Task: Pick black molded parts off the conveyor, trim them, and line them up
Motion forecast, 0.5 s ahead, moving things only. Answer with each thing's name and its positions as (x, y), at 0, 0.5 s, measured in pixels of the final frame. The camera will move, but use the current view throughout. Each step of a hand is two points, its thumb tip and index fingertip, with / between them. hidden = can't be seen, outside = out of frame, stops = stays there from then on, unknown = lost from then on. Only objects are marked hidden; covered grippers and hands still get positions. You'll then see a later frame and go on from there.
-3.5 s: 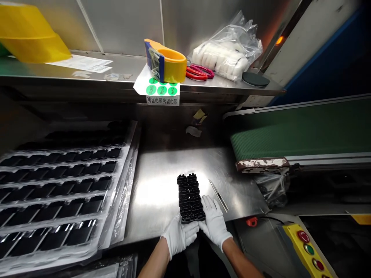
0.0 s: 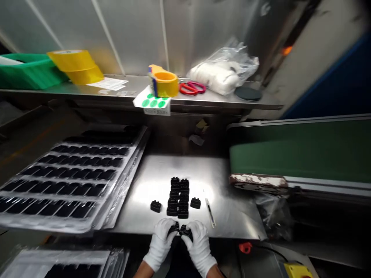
black molded part: (173, 229) outside
black molded part: (186, 232) outside
left hand: (174, 230)/(176, 224) outside
right hand: (184, 237)/(185, 230) outside

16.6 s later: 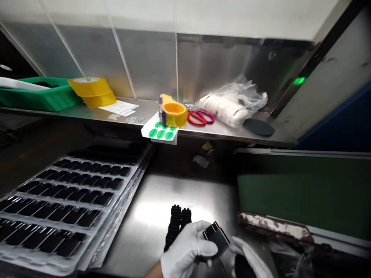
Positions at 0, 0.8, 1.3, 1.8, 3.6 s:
metal trimming knife: hidden hidden (217, 232) outside outside
small stack of black molded parts: (216, 239) outside (150, 268) outside outside
left hand: (219, 259)/(220, 239) outside/(147, 259) (149, 266)/(166, 245) outside outside

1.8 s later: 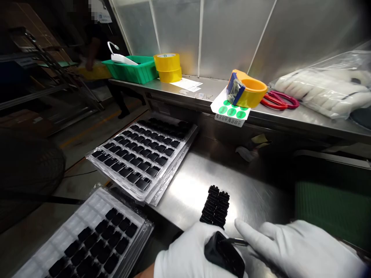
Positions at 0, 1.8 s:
metal trimming knife: (239, 242) (220, 241)
small stack of black molded parts: (224, 254) (212, 236)
left hand: outside/(243, 272) (245, 269)/(231, 236)
right hand: (262, 249)/(235, 224) (222, 242)/(225, 220)

